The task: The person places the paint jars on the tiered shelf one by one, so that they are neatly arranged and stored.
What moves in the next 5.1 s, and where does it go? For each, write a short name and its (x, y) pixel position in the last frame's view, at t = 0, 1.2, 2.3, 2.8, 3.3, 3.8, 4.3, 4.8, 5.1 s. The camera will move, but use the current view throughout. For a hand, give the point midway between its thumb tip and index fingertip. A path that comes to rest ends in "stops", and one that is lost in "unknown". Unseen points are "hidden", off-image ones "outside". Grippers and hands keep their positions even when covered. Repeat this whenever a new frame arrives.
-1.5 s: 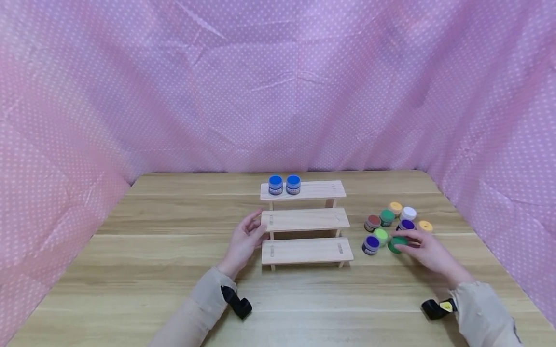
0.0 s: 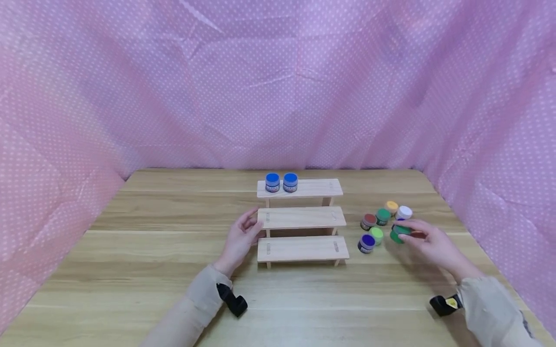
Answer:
dark green paint jar: (400, 233) (357, 209) (330, 196) (316, 185) (310, 185) (308, 184) stops
right hand: (398, 231) (354, 205) (325, 192) (310, 180) (303, 179) (300, 180) (299, 180) (301, 176) (303, 178)

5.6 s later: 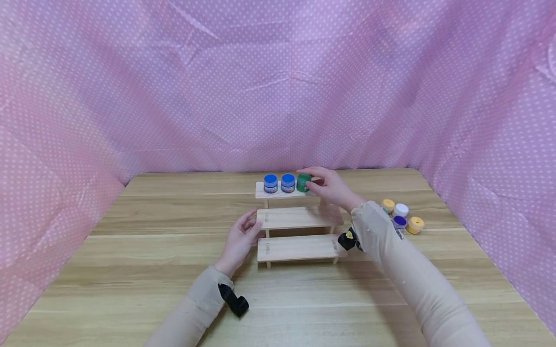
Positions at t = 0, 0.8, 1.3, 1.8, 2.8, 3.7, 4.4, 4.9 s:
right hand: (301, 179) (299, 181) (298, 181) (297, 180) (298, 182) (308, 175) (329, 185) (344, 198)

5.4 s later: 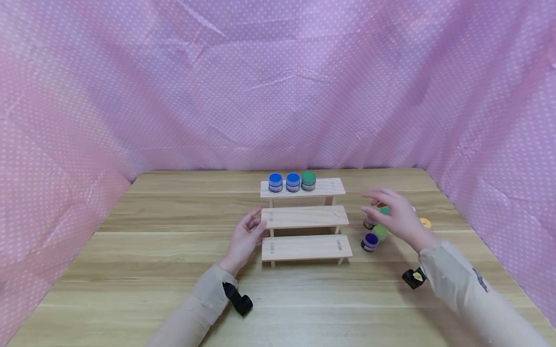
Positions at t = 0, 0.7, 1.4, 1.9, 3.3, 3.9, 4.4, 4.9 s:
right hand: (363, 204) (370, 216) (378, 224) (375, 228) (377, 234) stops

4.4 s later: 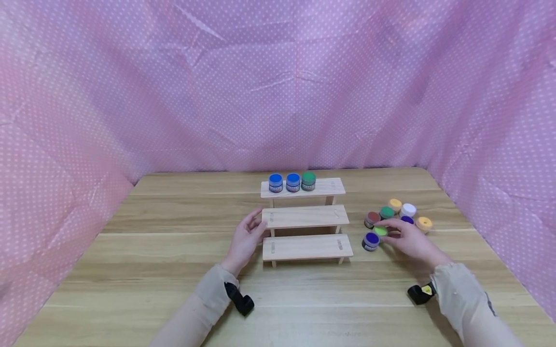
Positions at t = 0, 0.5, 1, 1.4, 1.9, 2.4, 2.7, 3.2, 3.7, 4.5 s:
lime green paint jar: (381, 233) (382, 234) (386, 229) (387, 223) (382, 213) (369, 206) (359, 201) (349, 197) (344, 189) (329, 183)
right hand: (379, 234) (380, 233) (386, 229) (388, 221) (385, 209) (370, 203) (360, 198) (349, 193) (343, 186) (327, 179)

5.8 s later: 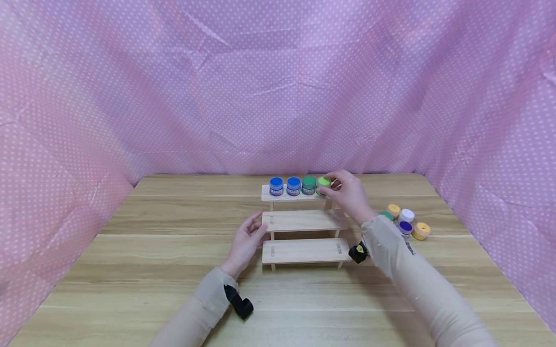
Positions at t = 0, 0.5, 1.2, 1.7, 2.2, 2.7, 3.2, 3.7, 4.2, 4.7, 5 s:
right hand: (320, 186) (320, 184) (320, 186) (321, 186) (322, 186) (321, 185) (321, 184) (321, 185) (321, 185) (326, 181) (333, 175)

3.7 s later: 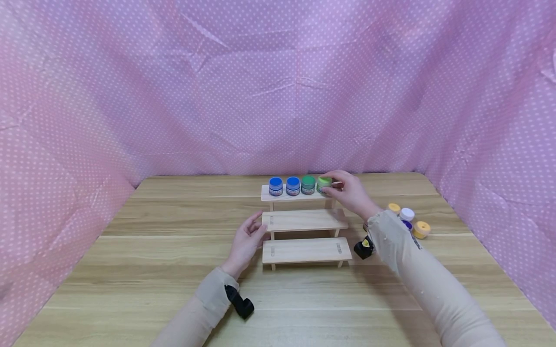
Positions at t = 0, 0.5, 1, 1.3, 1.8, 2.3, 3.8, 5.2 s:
right hand: (320, 184) (320, 185) (325, 180) (332, 174) (346, 176) (356, 194) (369, 226) (365, 244)

